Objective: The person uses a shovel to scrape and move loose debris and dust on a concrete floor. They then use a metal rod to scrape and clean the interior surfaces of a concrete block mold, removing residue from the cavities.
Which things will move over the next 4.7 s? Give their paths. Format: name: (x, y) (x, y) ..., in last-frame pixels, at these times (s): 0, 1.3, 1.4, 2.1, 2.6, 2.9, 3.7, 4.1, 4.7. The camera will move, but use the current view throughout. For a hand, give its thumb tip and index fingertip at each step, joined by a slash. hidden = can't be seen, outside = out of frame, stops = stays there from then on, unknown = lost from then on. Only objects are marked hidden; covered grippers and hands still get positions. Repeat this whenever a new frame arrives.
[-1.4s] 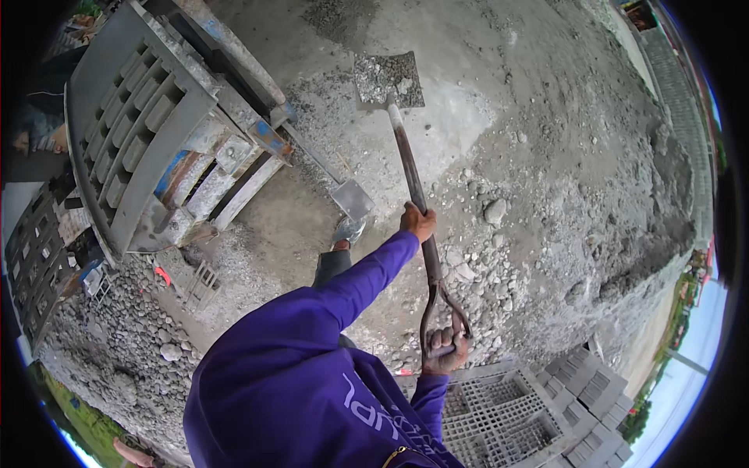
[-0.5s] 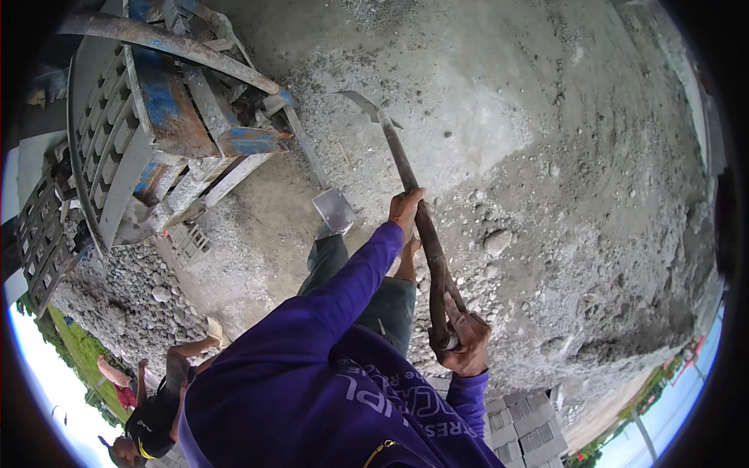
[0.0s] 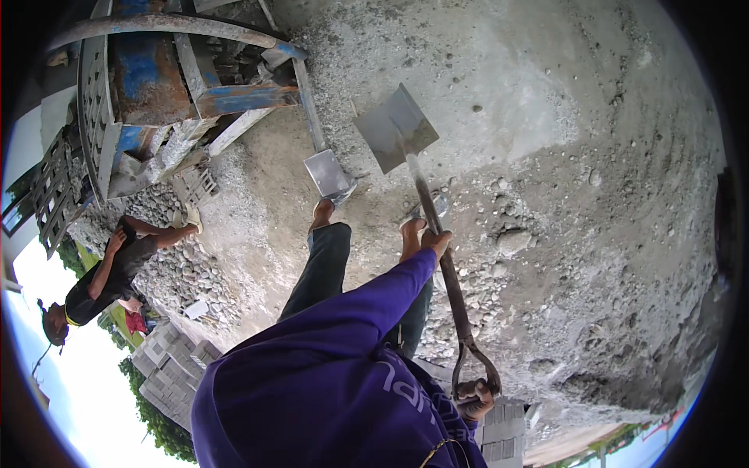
metal shovel with D-handle: (432, 222) (349, 162) (350, 157) (419, 196) (410, 85) (418, 183) (375, 145) (329, 36) (374, 78)
left hand: (450, 232)/(445, 235) (356, 135)/(351, 139) (354, 129)/(348, 133) (427, 210)/(415, 210) (416, 90)/(407, 94) (428, 200)/(419, 200) (383, 143)/(376, 152) (342, 41)/(333, 45) (392, 95)/(386, 104)
right hand: (483, 385)/(483, 370) (382, 267)/(385, 255) (380, 263)/(382, 251) (449, 352)/(435, 360) (459, 228)/(447, 238) (482, 336)/(476, 332) (426, 276)/(424, 268) (361, 121)/(351, 127) (408, 198)/(390, 217)

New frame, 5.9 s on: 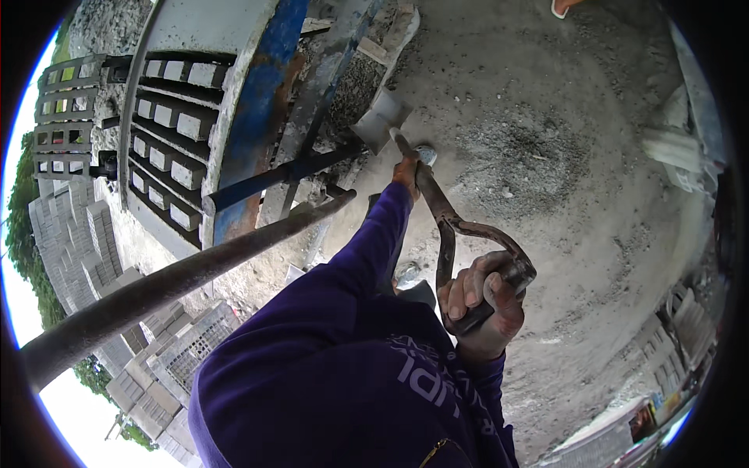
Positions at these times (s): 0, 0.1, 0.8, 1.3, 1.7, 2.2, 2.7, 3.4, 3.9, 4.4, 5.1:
metal shovel with D-handle: (418, 172) (408, 144) (333, 75) (414, 130) (415, 133) (383, 132) (449, 185) (485, 231) (440, 85) (449, 98) (389, 79)
left hand: (417, 151)/(420, 157) (407, 133)/(412, 139) (344, 101)/(352, 107) (397, 125)/(400, 131) (400, 132)/(400, 136) (364, 124)/(365, 127) (448, 178)/(442, 180) (489, 231)/(481, 233) (420, 90)/(422, 96) (432, 101)/(430, 105) (360, 77)/(361, 79)
right hand: (496, 277)/(484, 266) (475, 203)/(465, 192) (190, 18)/(221, 23) (457, 152)/(464, 157) (488, 183)/(495, 183) (453, 174)/(457, 177) (519, 266)/(521, 270) (533, 338)/(536, 341) (511, 62)/(494, 66) (548, 128)/(547, 133) (452, 90)/(450, 88)

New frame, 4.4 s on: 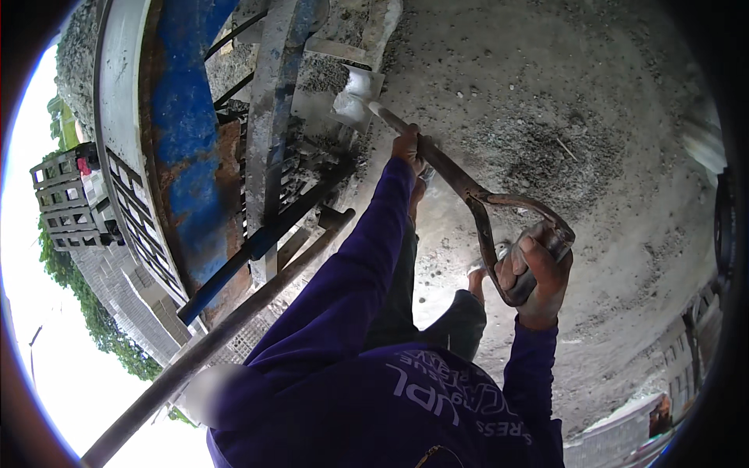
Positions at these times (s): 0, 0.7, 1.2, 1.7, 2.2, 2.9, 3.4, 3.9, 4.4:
metal shovel with D-handle: (421, 145) (359, 110) (379, 110) (415, 152) (494, 292) (432, 182) (423, 156) (410, 154) (367, 160)
left hand: (418, 125)/(418, 129) (339, 96)/(340, 99) (363, 100)/(361, 105) (412, 139)/(413, 144) (512, 316)/(506, 312) (421, 164)/(425, 170) (269, 300)/(258, 288) (120, 342)/(121, 348) (160, 382)/(161, 387)
right hand: (532, 238)/(533, 236) (421, 138)/(421, 129) (463, 136)/(466, 143) (512, 209)/(513, 216) (521, 391)/(521, 393) (518, 275)/(532, 275) (453, 181)/(470, 173) (455, 157)/(467, 153) (393, 152)/(414, 149)

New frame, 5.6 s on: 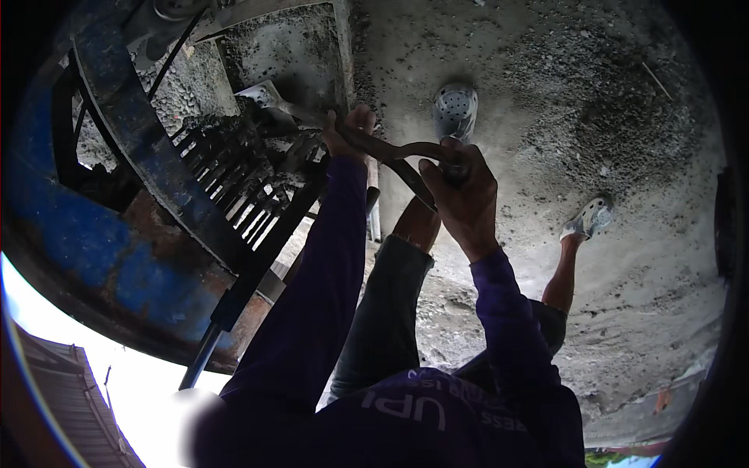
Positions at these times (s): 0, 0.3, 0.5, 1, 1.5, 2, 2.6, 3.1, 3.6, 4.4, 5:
metal shovel with D-handle: (351, 135) (358, 142) (364, 137) (344, 145) (352, 137) (391, 124) (622, 285) (605, 427) (545, 452) outside outside
left hand: (324, 116)/(349, 116) (351, 122)/(352, 128) (362, 120)/(362, 127) (335, 118)/(338, 127) (349, 118)/(350, 124) (386, 101)/(386, 107) (634, 257)/(627, 256) (640, 378)/(638, 373) (579, 437)/(590, 418) (465, 376)/(470, 369) (442, 356)/(447, 345)
right hand: (426, 161)/(445, 156) (446, 185)/(460, 182) (466, 201)/(479, 199) (422, 247)/(449, 236) (444, 196)/(456, 198) (504, 179)/(514, 180) (650, 402)/(651, 405) outside outside outside (534, 459)/(551, 455)

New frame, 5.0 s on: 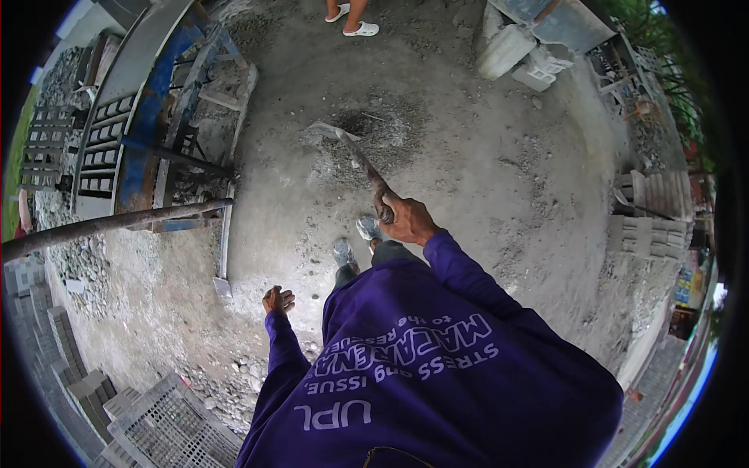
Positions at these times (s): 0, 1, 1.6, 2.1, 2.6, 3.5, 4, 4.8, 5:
metal shovel with D-handle: (365, 166) (424, 187) (531, 150) (582, 146) (594, 140) (589, 149) (583, 131) (593, 161) (608, 187)
large pale grey stone: hidden (544, 102) (544, 102) (544, 102) (544, 102) (544, 102) (544, 102) (544, 102) (567, 158)
left hand: (275, 286)/(279, 286) (396, 163)/(407, 173) (485, 133)/(488, 143) (549, 135)/(551, 142) (576, 136)/(575, 139) (580, 160)/(576, 164) (567, 134)/(563, 139) (574, 159)/(572, 165) (593, 186)/(589, 191)
right hand: (380, 223)/(387, 205) (523, 239)/(525, 221) (591, 163)/(582, 174) (619, 173)/(620, 177) (628, 173)/(623, 172) (632, 180)/(632, 184) (619, 154)/(620, 156) (628, 180)/(628, 183) (637, 209)/(639, 212)

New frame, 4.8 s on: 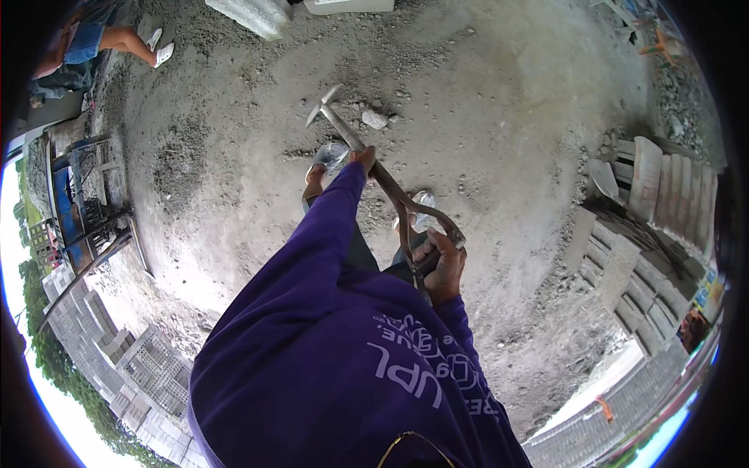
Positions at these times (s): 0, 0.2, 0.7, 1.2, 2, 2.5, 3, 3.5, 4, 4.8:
metal shovel with D-handle: (370, 164) (433, 214) (423, 275) (422, 291) (448, 342) (443, 320) (444, 339) (486, 323) (529, 298) (554, 267)
large pale grey stone: (374, 118) (398, 134) (426, 207) (402, 205) (424, 245) stops
left hand: (377, 146)/(377, 157) (427, 196)/(421, 203) (424, 259)/(412, 260) (439, 272)/(432, 270) (449, 325)/(443, 326) (447, 296)/(436, 292) (456, 320)/(450, 317) (489, 285)/(483, 284) (512, 266)/(513, 266) (549, 255)/(548, 257)
right hand: (442, 232)/(437, 241) (482, 300)/(476, 312) (474, 364)/(467, 375) (453, 389)/(442, 394) (464, 413)/(456, 415) (455, 388)/(447, 386) (468, 409)/(475, 399) (498, 412)/(513, 389) (564, 357)/(574, 347) (626, 307)/(627, 304)

